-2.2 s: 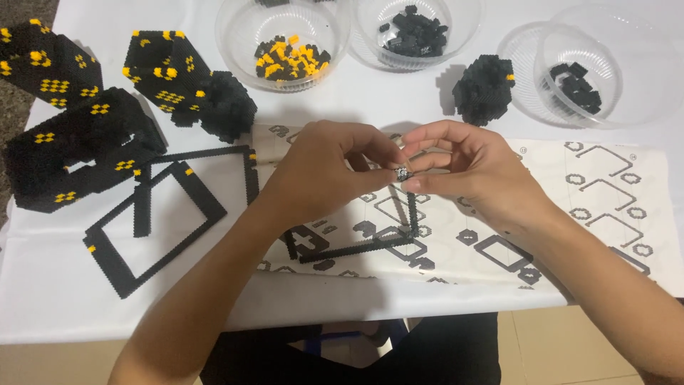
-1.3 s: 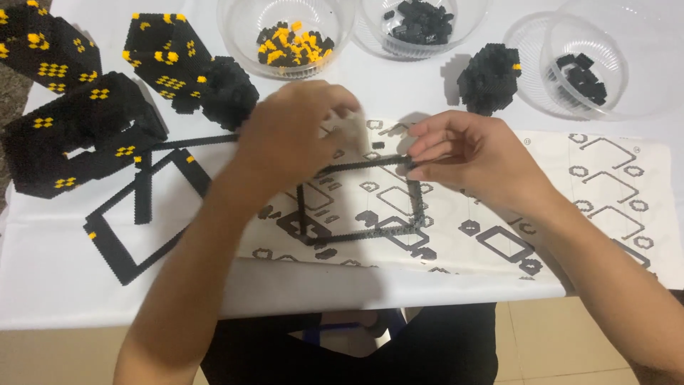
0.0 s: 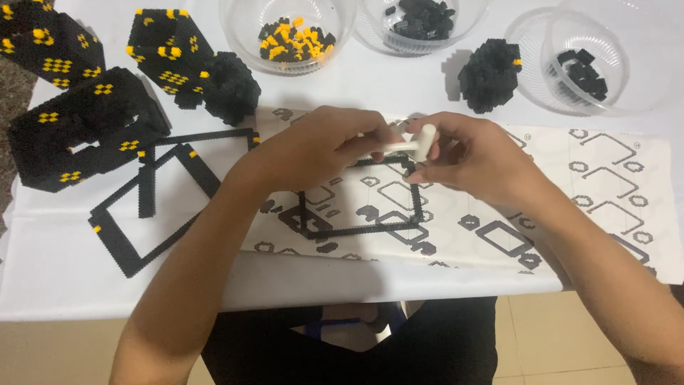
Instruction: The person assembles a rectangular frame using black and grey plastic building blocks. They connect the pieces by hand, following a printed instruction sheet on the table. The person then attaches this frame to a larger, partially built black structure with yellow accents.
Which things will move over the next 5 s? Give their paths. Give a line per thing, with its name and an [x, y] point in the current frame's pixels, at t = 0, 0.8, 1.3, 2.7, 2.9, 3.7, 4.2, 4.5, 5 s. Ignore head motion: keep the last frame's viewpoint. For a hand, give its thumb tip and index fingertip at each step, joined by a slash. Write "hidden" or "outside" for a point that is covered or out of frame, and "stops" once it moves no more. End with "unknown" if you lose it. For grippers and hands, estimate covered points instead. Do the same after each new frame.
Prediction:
black rectangular block frame: [359, 197] [360, 199] [373, 209] [423, 126] [421, 120] [417, 163] [416, 179] [426, 213] [429, 217]
small white plastic hammer: [411, 144] [396, 148] [355, 90] [359, 134] stops
left hand: [378, 141]/[380, 156] [371, 141]/[371, 157] [346, 87]/[350, 92] [369, 103]/[377, 82] [365, 91]/[367, 77] [285, 174]/[312, 164] [342, 142]/[342, 131] [350, 127]/[355, 117] [367, 142]/[375, 122]
right hand: [411, 181]/[403, 135] [411, 180]/[411, 160] [405, 181]/[392, 153] [482, 88]/[485, 53] [491, 74]/[486, 66] [463, 133]/[462, 135] [427, 153]/[417, 124] [446, 191]/[437, 159] [408, 169]/[399, 154]

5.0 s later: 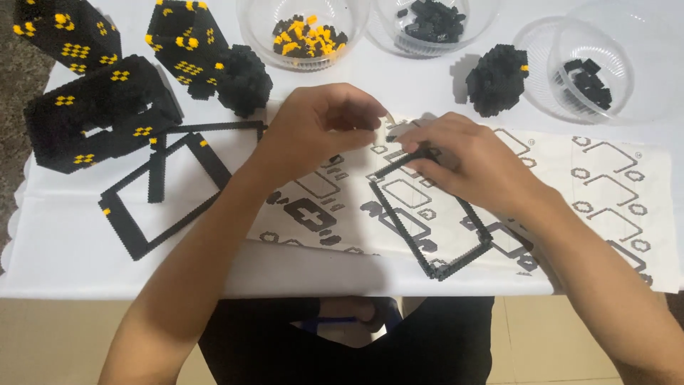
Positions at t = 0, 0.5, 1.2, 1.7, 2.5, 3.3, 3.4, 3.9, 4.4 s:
black rectangular block frame: [431, 214] [415, 213] [434, 212] stops
tiny black building block: hidden [394, 138] [406, 147] [411, 148] hidden hidden hidden hidden hidden
left hand: [375, 138]/[383, 118] [392, 145]/[400, 133] [403, 152]/[403, 136] [408, 155]/[410, 141] [405, 149]/[399, 126] [401, 154]/[406, 128] [403, 156]/[405, 129] [401, 157]/[403, 130] [399, 157]/[404, 136]
right hand: [412, 167]/[404, 152] [436, 158]/[411, 149] [427, 152]/[416, 159] [433, 152]/[420, 159] [431, 151]/[420, 156] [428, 156]/[415, 156] stops

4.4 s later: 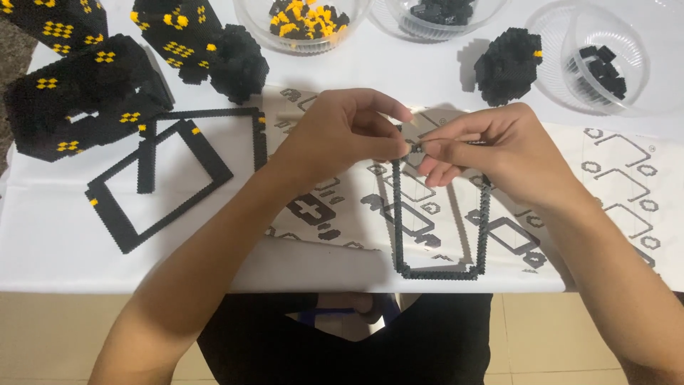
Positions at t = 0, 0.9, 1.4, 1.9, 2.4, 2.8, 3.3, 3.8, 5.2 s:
black rectangular block frame: [440, 212] [447, 198] stops
left hand: [404, 149]/[409, 126] [423, 143]/[419, 112] [421, 144]/[417, 112] [421, 144]/[416, 113] [422, 144]/[417, 112] [421, 144]/[417, 111] [422, 149]/[420, 112] [422, 150]/[420, 114] [422, 144]/[419, 112]
right hand: [432, 149]/[418, 149] [441, 136]/[428, 118] [444, 135]/[431, 120] [448, 138]/[435, 119] [449, 137]/[441, 115] [450, 141]/[439, 119] [450, 139]/[439, 119] [449, 139]/[440, 121] [449, 140]/[445, 117]

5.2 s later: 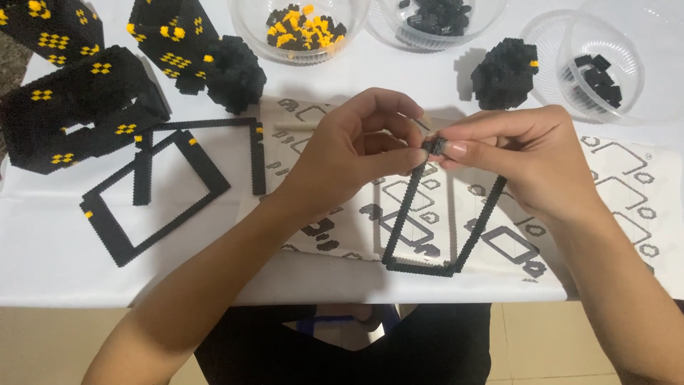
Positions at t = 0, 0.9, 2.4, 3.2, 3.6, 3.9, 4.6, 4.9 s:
black rectangular block frame: [444, 207] [442, 209] [467, 188] [465, 186] [474, 181] [456, 183] [449, 182] [450, 179]
small white plastic hammer: hidden hidden [412, 159] [418, 164] [402, 111] [411, 131] [407, 117] [422, 109]
left hand: [422, 157]/[419, 125] [419, 159]/[418, 128] [402, 162]/[408, 159] [412, 171]/[409, 178] [389, 127]/[395, 113] [394, 144]/[406, 133] [389, 140]/[394, 122] [393, 122]/[409, 103]
right hand: [448, 152]/[444, 129] [439, 154]/[436, 130] [425, 207]/[418, 119] [424, 216]/[412, 126] [499, 213]/[489, 126] [466, 233]/[470, 145] [492, 226]/[527, 110] [680, 144]/[550, 96]

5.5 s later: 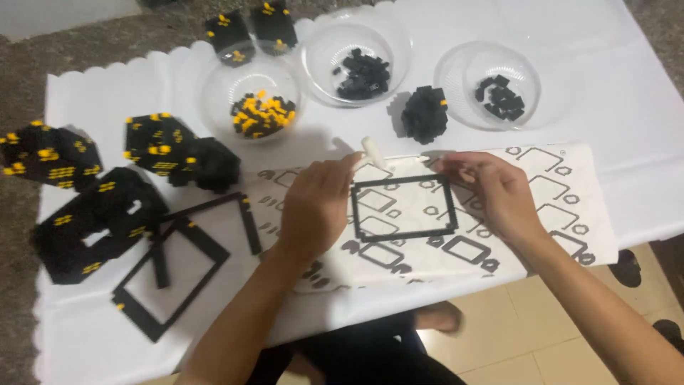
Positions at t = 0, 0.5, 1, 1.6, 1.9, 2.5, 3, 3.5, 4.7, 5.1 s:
black rectangular block frame: [404, 207] [410, 205] [410, 205] [409, 217] [376, 161] [354, 119] [359, 128] [377, 149] [381, 159] [390, 146]
small white plastic hammer: [366, 157] [415, 155] [425, 162] [322, 162] [323, 171] [327, 190] stops
left hand: [349, 172]/[360, 155] [394, 175]/[402, 159] [394, 178]/[416, 157] [313, 165]/[315, 152] [319, 162]/[320, 154] [290, 143]/[296, 133] [288, 145]/[293, 135] [313, 168]/[310, 147] [327, 167]/[323, 137] [330, 166]/[321, 133]
right hand: [483, 154]/[445, 154] [433, 205]/[442, 159] [434, 196]/[436, 164] [426, 192]/[416, 172] [405, 132]/[406, 119] [427, 119]/[416, 108] [435, 145]/[412, 133] [437, 137]/[419, 166] [439, 134]/[417, 176] [436, 116]/[416, 161]

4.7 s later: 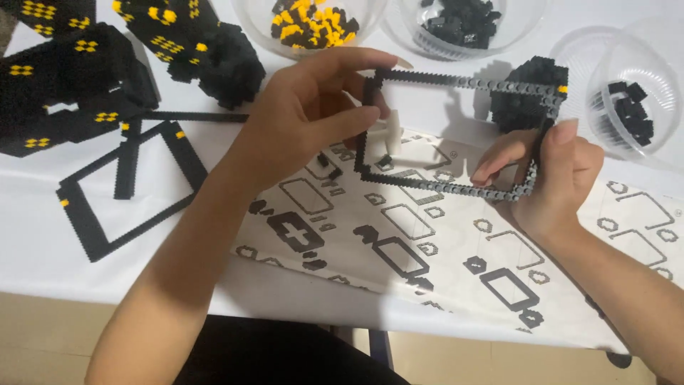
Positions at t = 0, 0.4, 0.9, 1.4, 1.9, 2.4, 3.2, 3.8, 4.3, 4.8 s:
black rectangular block frame: [454, 135] [473, 122] [520, 91] [499, 100] [508, 92] [509, 91] [460, 110] [443, 101] [434, 99] [430, 88]
small white plastic hammer: [383, 133] [383, 133] [383, 133] [383, 133] [376, 139] [345, 157] stops
left hand: [379, 117]/[391, 67] [382, 118]/[390, 61] [336, 57]/[351, 34] [363, 90]/[375, 71] [358, 151]/[376, 122] [329, 157]/[352, 145] [368, 110]/[372, 50] [368, 95]/[357, 36] [363, 87]/[360, 38] [354, 88]/[341, 33]
right hand: [568, 125]/[490, 177] [570, 96]/[495, 155] [631, 82]/[552, 97] [601, 84]/[537, 109] [615, 80]/[544, 102] [616, 77]/[543, 102] [547, 102]/[493, 112] [518, 105]/[479, 108] [476, 124]/[469, 101] [479, 126]/[480, 101]

